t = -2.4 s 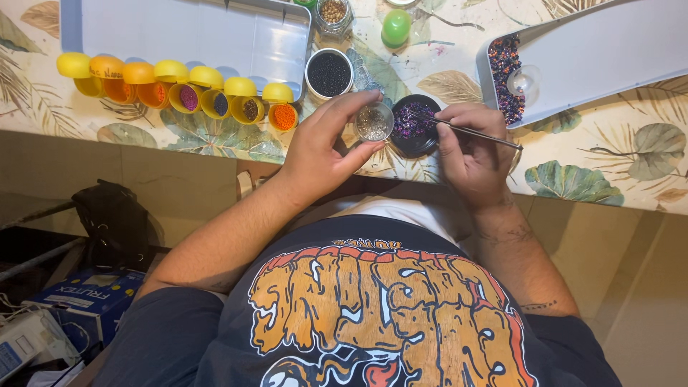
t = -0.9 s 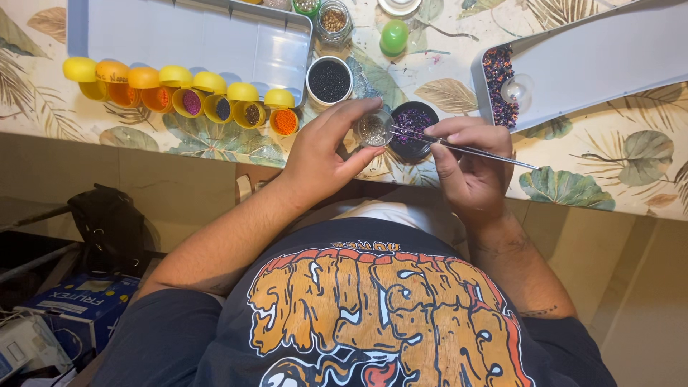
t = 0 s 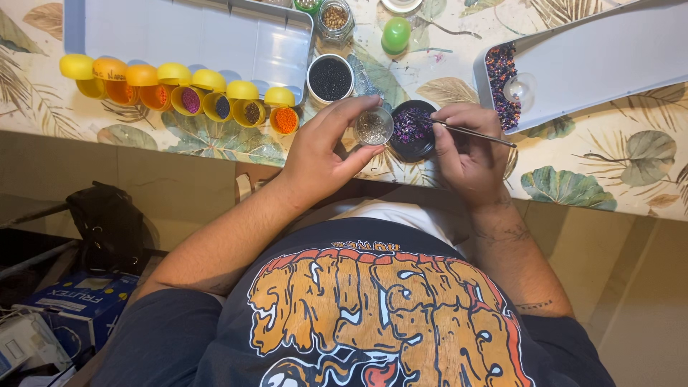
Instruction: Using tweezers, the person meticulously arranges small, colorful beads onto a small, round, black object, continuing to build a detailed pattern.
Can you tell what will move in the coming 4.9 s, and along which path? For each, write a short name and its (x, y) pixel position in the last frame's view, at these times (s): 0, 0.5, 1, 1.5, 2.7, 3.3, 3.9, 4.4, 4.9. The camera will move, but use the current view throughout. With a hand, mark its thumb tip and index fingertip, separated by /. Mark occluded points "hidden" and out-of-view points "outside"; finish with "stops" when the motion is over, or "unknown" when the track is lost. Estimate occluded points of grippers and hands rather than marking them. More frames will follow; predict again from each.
metal tweezers: (469, 131) (480, 128) (463, 143) (483, 130) (471, 130) (462, 147) (476, 133) (469, 128) (471, 128)
right hand: (436, 122)/(450, 123) (451, 120)/(465, 123) (432, 138)/(450, 136) (447, 128)/(465, 124) (445, 123)/(456, 125) (433, 142)/(452, 140) (450, 128)/(465, 128) (438, 121)/(449, 121) (445, 122)/(459, 123)

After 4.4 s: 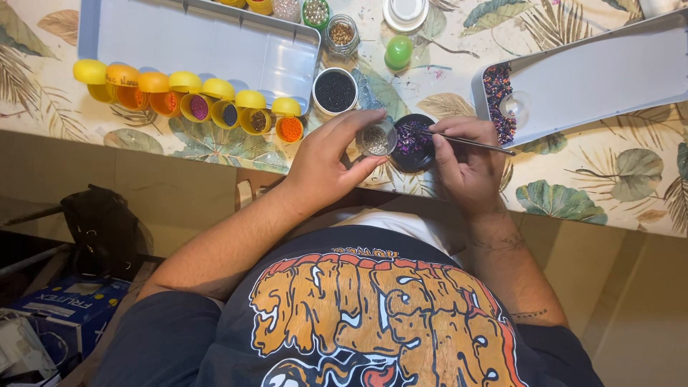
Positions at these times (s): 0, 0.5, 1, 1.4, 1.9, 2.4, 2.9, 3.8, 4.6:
metal tweezers: (468, 142) (469, 142) (458, 160) (482, 144) (474, 145) (468, 146) (476, 152) (484, 147) (471, 159)
right hand: (438, 134)/(448, 135) (445, 135)/(458, 137) (434, 155)/(450, 155) (456, 139)/(470, 140) (445, 135)/(458, 139) (438, 137)/(450, 140) (448, 142)/(464, 144) (463, 144)/(473, 133) (440, 140)/(437, 134)

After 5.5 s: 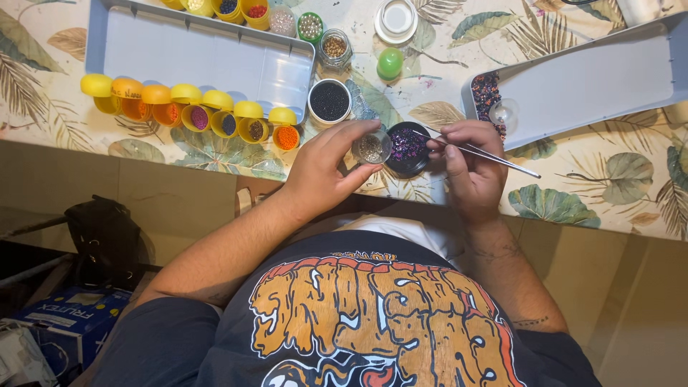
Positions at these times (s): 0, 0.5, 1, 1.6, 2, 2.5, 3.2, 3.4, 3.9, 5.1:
metal tweezers: (476, 152) (475, 146) (474, 146) (467, 149) (461, 153) (452, 155) (463, 156) (464, 161) (450, 164) (476, 153)
right hand: (453, 143)/(456, 138) (446, 139)/(461, 134) (444, 138)/(456, 139) (435, 142)/(449, 142) (426, 142)/(437, 143) (420, 144)/(429, 145) (432, 148)/(443, 148) (426, 154)/(443, 154) (410, 158)/(427, 153) (452, 143)/(464, 144)

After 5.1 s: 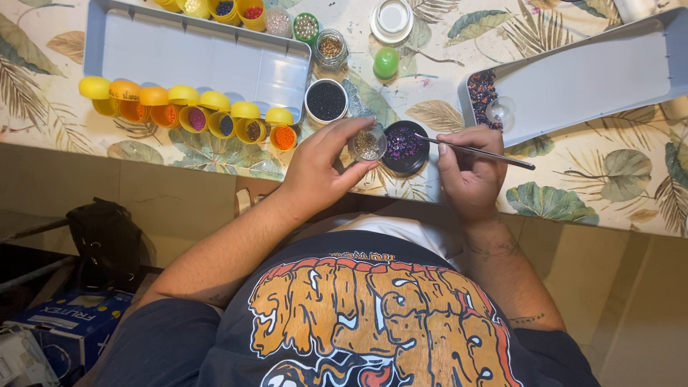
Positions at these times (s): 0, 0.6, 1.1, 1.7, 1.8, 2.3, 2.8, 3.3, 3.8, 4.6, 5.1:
metal tweezers: (473, 152) (464, 151) (456, 155) (455, 155) (454, 154) (456, 154) (444, 164) (464, 166) (430, 149) (448, 150) (486, 159)
right hand: (449, 141)/(461, 142) (435, 144)/(449, 144) (421, 147)/(432, 146) (422, 146)/(431, 146) (421, 146)/(431, 146) (421, 145)/(431, 145) (410, 157)/(424, 155) (441, 152)/(455, 145) (388, 180)/(415, 145) (411, 173)/(429, 136) (474, 158)/(467, 146)

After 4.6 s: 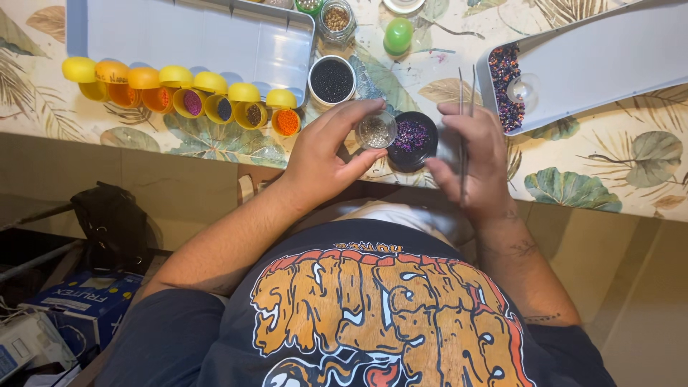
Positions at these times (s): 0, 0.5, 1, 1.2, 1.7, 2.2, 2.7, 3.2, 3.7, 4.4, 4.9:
metal tweezers: (464, 134) (506, 144) (448, 132) (441, 132) (451, 130) (444, 130) (492, 145) (508, 114) (474, 115) (491, 147) (478, 141)
right hand: (424, 160)/(443, 119) (493, 143)/(485, 130) (400, 177)/(436, 132) (399, 168)/(429, 130) (404, 159)/(438, 131) (401, 163)/(432, 128) (482, 133)/(484, 107) (489, 116)/(505, 103) (459, 120)/(461, 103) (448, 138)/(458, 136) (442, 137)/(446, 136)

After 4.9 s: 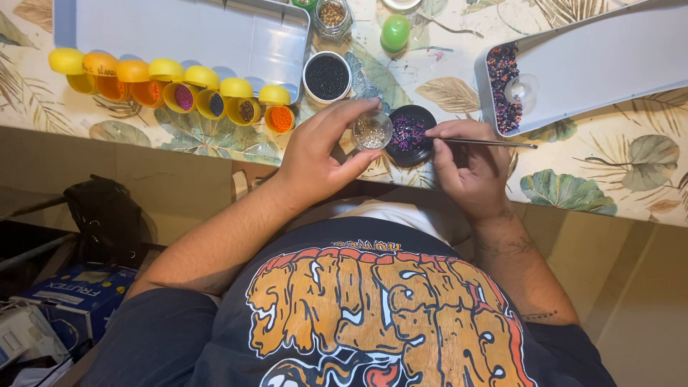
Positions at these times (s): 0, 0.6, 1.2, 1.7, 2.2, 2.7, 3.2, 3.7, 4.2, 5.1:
metal tweezers: (476, 142) (474, 138) (474, 138) (485, 149) (492, 137) (471, 135) (475, 138) (475, 136) (477, 135) (478, 129)
right hand: (440, 138)/(444, 137) (441, 134)/(445, 129) (441, 134)/(445, 131) (426, 141)/(438, 138) (441, 131)/(448, 130) (431, 129)/(435, 126) (439, 131)/(443, 129) (438, 129)/(442, 126) stops

